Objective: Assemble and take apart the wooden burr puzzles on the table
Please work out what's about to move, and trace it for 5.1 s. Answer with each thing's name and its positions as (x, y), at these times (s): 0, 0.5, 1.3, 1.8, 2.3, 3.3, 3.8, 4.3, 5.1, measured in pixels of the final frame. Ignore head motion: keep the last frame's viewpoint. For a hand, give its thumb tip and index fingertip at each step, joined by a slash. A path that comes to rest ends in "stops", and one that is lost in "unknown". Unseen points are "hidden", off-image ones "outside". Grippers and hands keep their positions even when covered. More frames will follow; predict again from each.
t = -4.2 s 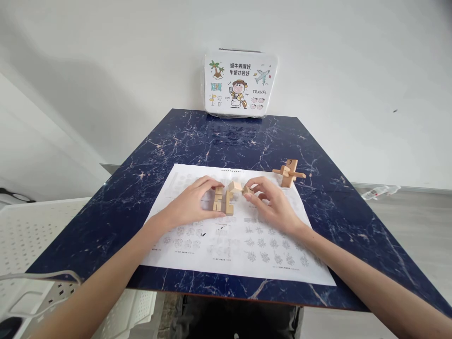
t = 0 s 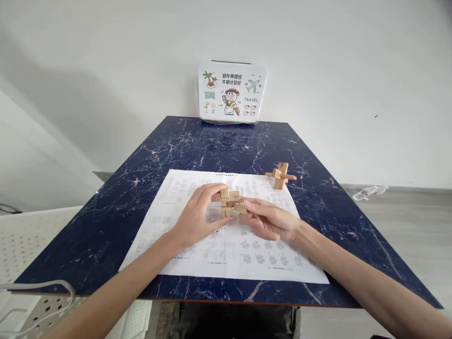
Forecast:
light wooden burr puzzle: (227, 202) (230, 206) (228, 210) (229, 215) (247, 183) (267, 179) stops
left hand: (234, 219)/(229, 188) (236, 220)/(231, 195) (238, 223)/(233, 201) (239, 232)/(233, 203) (229, 206)/(220, 180) (188, 176)/(183, 180) (188, 178)/(181, 183) stops
right hand: (242, 203)/(234, 210) (237, 213)/(228, 209) (235, 205)/(222, 213) (236, 208)/(239, 218) (250, 183)/(252, 197) (235, 199)/(238, 207) (233, 208)/(234, 214) stops

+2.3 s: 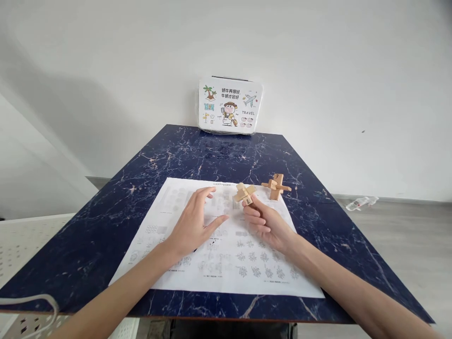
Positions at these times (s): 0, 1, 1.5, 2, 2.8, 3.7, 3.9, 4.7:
light wooden burr puzzle: (244, 194) (264, 189) stops
left hand: (227, 217)/(218, 190) (187, 186)/(181, 189) (186, 187)/(180, 192) stops
right hand: (247, 194)/(249, 208) (233, 210)/(236, 218) (231, 219)/(231, 225) stops

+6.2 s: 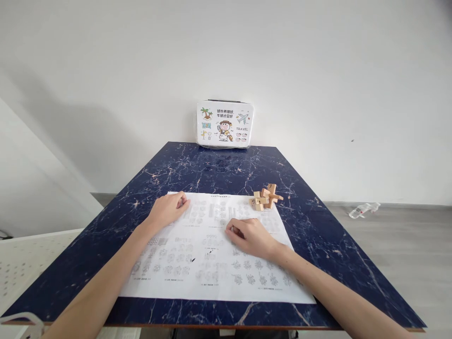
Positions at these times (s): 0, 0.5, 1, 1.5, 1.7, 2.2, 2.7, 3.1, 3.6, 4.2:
brown wooden burr piece with open slot: (271, 195) (271, 195) (271, 195) (271, 195) (271, 195) (278, 190) (265, 196) (237, 227) (231, 232) (224, 221)
brown wooden burr piece with closed slot: (277, 198) (277, 198) (277, 198) hidden hidden hidden (272, 196) (243, 223) (236, 226) (227, 218)
left hand: (188, 202)/(182, 206) (188, 202)/(182, 206) (189, 201)/(183, 206) (189, 201)/(183, 205) (190, 200)/(183, 205) (190, 201)/(183, 205) (189, 202)/(184, 206) (216, 210)/(212, 214) (224, 247)/(238, 221) (225, 240)/(227, 206)
right hand: (229, 231)/(230, 236) (229, 231)/(230, 236) (235, 211)/(239, 225) (285, 180)/(282, 200) (283, 182)/(283, 199) (273, 188)/(280, 199) (256, 201)/(259, 225) (236, 242)/(242, 258) (232, 248)/(241, 257) (234, 223)/(231, 226)

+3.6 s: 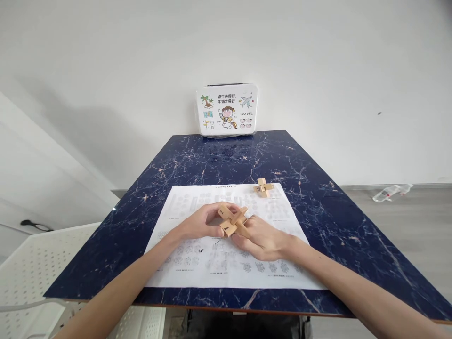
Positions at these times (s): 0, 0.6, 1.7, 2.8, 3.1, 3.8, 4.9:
brown wooden burr piece with open slot: (232, 221) (226, 211) (230, 216) (230, 214) (230, 213) (219, 199) (226, 212)
brown wooden notched burr piece: hidden hidden hidden (233, 210) (232, 208) (233, 217) (233, 222)
brown wooden burr piece with closed slot: (238, 216) (229, 208) (231, 211) (231, 211) (230, 209) (219, 194) (227, 206)
left hand: (224, 237)/(240, 210) (227, 230)/(229, 195) (233, 237)/(231, 197) (233, 235)/(234, 199) (232, 232)/(232, 198) (225, 216)/(215, 183) (229, 231)/(226, 194)
right hand: (235, 237)/(245, 245) (237, 212)/(234, 215) (235, 213)/(231, 203) (231, 220)/(229, 194) (233, 215)/(231, 194) (231, 228)/(228, 205) (238, 210)/(234, 209)

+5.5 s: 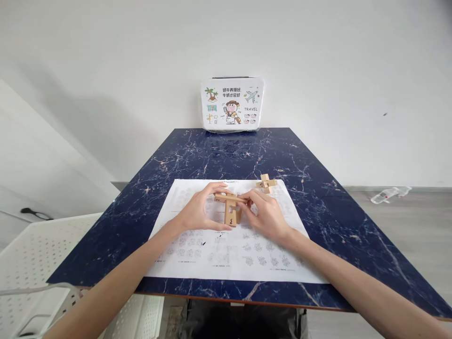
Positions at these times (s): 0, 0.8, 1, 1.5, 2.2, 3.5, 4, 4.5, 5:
brown wooden burr piece with open slot: (230, 210) (228, 209) (224, 215) (227, 214) (226, 211) (226, 212) (214, 207) (214, 213) (213, 218)
brown wooden notched burr piece: (239, 216) (239, 216) (239, 216) (239, 216) (239, 216) (239, 216) (239, 216) (239, 216) (225, 215)
brown wooden burr piece with closed slot: (230, 199) (235, 192) (232, 197) (230, 195) (229, 194) (232, 196) (240, 191) (248, 211) (235, 216)
left hand: (232, 231)/(229, 188) (227, 199)/(220, 210) (232, 204)/(235, 212) (235, 204)/(240, 210) (230, 202)/(229, 213) (233, 205)/(229, 217) (229, 198)/(215, 212) (227, 202)/(219, 205) (238, 232)/(241, 205)
right hand: (242, 203)/(239, 203) (245, 199)/(244, 201) (242, 205)/(239, 204) (240, 206)/(233, 202) (239, 206)/(229, 197) (241, 202)/(245, 208) (248, 189)/(258, 202) (249, 187)/(259, 203) (247, 199)/(244, 200)

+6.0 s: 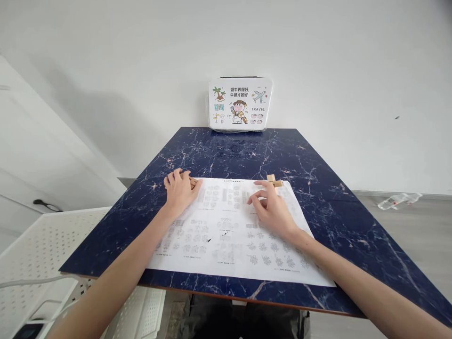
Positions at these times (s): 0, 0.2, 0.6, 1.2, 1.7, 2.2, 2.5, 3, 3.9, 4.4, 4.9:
light wooden burr puzzle: (273, 183) (270, 186) (259, 186) (231, 206) (231, 205) (232, 206) (234, 206) (233, 205) (233, 216) (234, 201) (226, 191)
brown wooden burr piece with open slot: (192, 182) (179, 189) stops
left hand: (200, 181)/(191, 174) (208, 184)/(201, 176) (224, 195)/(221, 189) (235, 221)/(243, 198) (236, 222)/(240, 194) (236, 220)/(241, 198) (242, 222)/(242, 195) (240, 218)/(240, 192) (237, 219)/(244, 198) (233, 203)/(236, 189) (236, 207)/(227, 180)
right hand: (253, 199)/(253, 187) (258, 193)/(263, 177) (252, 194)/(253, 192) (240, 222)/(233, 223) (241, 212)/(239, 207) (242, 213)/(236, 210) (240, 210)/(243, 210) (243, 211)/(240, 212) (234, 243)/(229, 198) (241, 216)/(244, 187) (241, 210)/(242, 194)

